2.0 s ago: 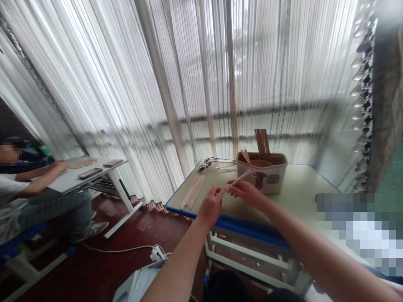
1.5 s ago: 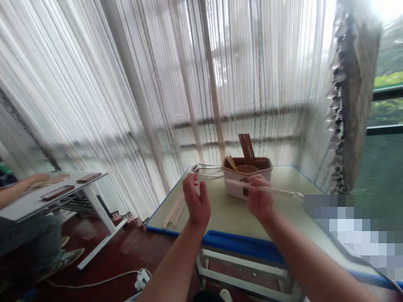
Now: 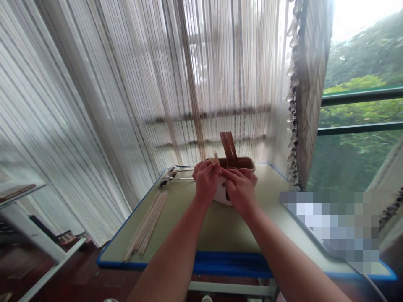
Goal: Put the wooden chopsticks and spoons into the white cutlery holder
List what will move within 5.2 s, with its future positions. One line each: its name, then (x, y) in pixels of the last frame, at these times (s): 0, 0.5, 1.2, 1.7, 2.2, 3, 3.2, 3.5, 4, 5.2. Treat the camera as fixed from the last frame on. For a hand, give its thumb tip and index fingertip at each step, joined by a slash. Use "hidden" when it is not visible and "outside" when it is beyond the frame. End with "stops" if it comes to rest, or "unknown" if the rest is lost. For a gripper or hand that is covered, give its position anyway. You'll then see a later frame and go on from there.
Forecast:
light wooden chopstick pair: hidden hidden hidden hidden hidden (181, 216) (180, 214) (172, 188) (193, 145) (199, 154)
left hand: (218, 166)/(219, 166) (212, 167)/(215, 162) (196, 193)/(190, 186) (179, 221)/(172, 219) unknown
right hand: (229, 179)/(220, 170) (223, 180)/(220, 170) (211, 204)/(206, 198) (201, 217)/(200, 218) (200, 213)/(204, 218) (204, 210)/(208, 219) (205, 203)/(205, 207) (186, 162)/(183, 151) (206, 132)/(203, 121) (196, 144)/(198, 146)

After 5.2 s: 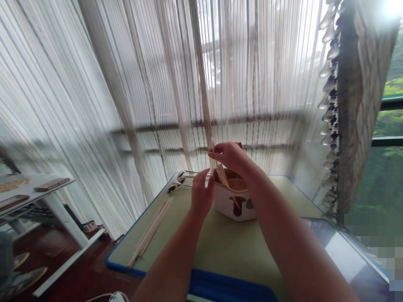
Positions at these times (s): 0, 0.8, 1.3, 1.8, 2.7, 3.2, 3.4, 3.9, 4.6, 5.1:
light wooden chopstick pair: (212, 164) (222, 171) (215, 171) (217, 172) hidden hidden hidden (214, 169) stops
light wooden chopstick pair: hidden hidden hidden hidden hidden hidden hidden (171, 215) (169, 198) (184, 185)
left hand: (212, 178)/(211, 170) (223, 179)/(223, 178) (215, 175)/(213, 172) (218, 177)/(213, 175) (167, 218)/(161, 216) (164, 221)/(164, 222) (167, 218)/(167, 219) (171, 217)/(173, 214) (167, 210)/(169, 203) (185, 213)/(185, 205)
right hand: (210, 154)/(212, 156) (212, 158)/(212, 162) (209, 154)/(215, 164) (210, 157)/(211, 158) (177, 193)/(169, 182) (191, 179)/(187, 172) (187, 190)/(183, 185) (184, 202)/(180, 199) (181, 185)/(175, 184) (184, 186)/(184, 190)

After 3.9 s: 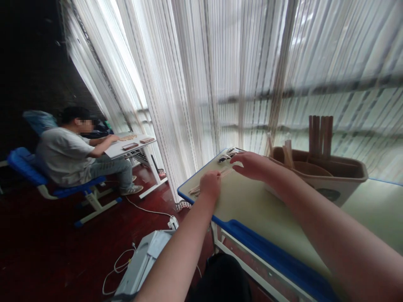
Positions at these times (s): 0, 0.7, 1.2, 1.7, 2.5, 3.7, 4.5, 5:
light wooden chopstick pair: (219, 175) (224, 158) (235, 151) (245, 149) (288, 124) (276, 155) (284, 136) (335, 110)
left hand: (219, 177)/(221, 176) (219, 168)/(221, 164) (235, 174)/(235, 169) (251, 170)/(247, 168) (265, 154)/(264, 151) (271, 158)/(272, 157) (279, 159)/(277, 153) (277, 157)/(275, 149)
right hand: (235, 166)/(230, 164) (240, 146)/(234, 144) (240, 150)/(238, 154) (262, 141)/(254, 147) (295, 112)/(288, 118) (274, 142)/(269, 141) (308, 104)/(297, 107) outside

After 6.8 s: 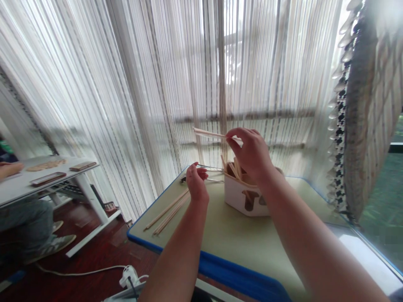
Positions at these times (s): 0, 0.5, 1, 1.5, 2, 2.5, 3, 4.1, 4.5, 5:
light wooden chopstick pair: (220, 136) (221, 145) (229, 164) (229, 165) (232, 161) (232, 161) hidden hidden hidden hidden
left hand: (193, 165)/(198, 164) (210, 165)/(211, 167) (222, 170)/(221, 164) (224, 168)/(225, 169) (232, 157)/(231, 159) (230, 159)/(229, 160) unknown
right hand: (230, 139)/(226, 138) (225, 153)/(224, 149) (228, 150)/(227, 152) (228, 149)/(225, 150) (249, 126)/(245, 121) (268, 120)/(262, 115) (214, 153)/(211, 153) (208, 188)/(203, 179) (209, 186)/(205, 181) (215, 190)/(216, 194)

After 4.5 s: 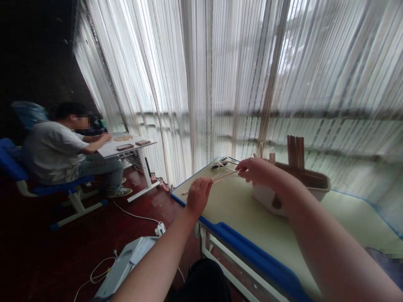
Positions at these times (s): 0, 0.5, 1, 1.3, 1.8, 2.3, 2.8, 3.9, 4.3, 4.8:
light wooden chopstick pair: (220, 177) (223, 180) (233, 179) (236, 177) (239, 182) (250, 159) (318, 112) (269, 158) stops
left hand: (211, 184)/(212, 182) (204, 182)/(205, 175) (207, 183)/(206, 179) (206, 182)/(206, 179) (210, 187)/(215, 182) (236, 180)/(238, 182) (244, 149)/(240, 144) (253, 154)/(249, 154) (259, 161)/(264, 160) (265, 164)/(271, 158)
right hand: (240, 174)/(236, 169) (245, 178)/(245, 182) (264, 173)/(266, 181) (268, 170)/(268, 177) (265, 164)/(264, 165) (276, 141)/(270, 135) (314, 113)/(302, 115) (271, 138)/(268, 147) (265, 139)/(262, 152) (283, 133)/(262, 147)

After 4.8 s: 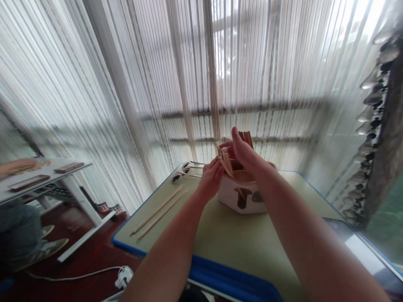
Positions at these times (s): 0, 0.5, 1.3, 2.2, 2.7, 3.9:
light wooden chopstick pair: (162, 216) (162, 216) (162, 216) (162, 216) (162, 216) (172, 203)
left hand: (223, 167)/(228, 158) (220, 167)/(225, 159) (222, 168)/(224, 158) (212, 163)/(213, 159) (172, 191)/(173, 186) (180, 196)/(181, 194)
right hand: (233, 131)/(218, 148) (231, 135)/(219, 153) (224, 136)/(217, 144) (231, 128)/(216, 139) (173, 183)/(168, 172) (194, 191)/(200, 189)

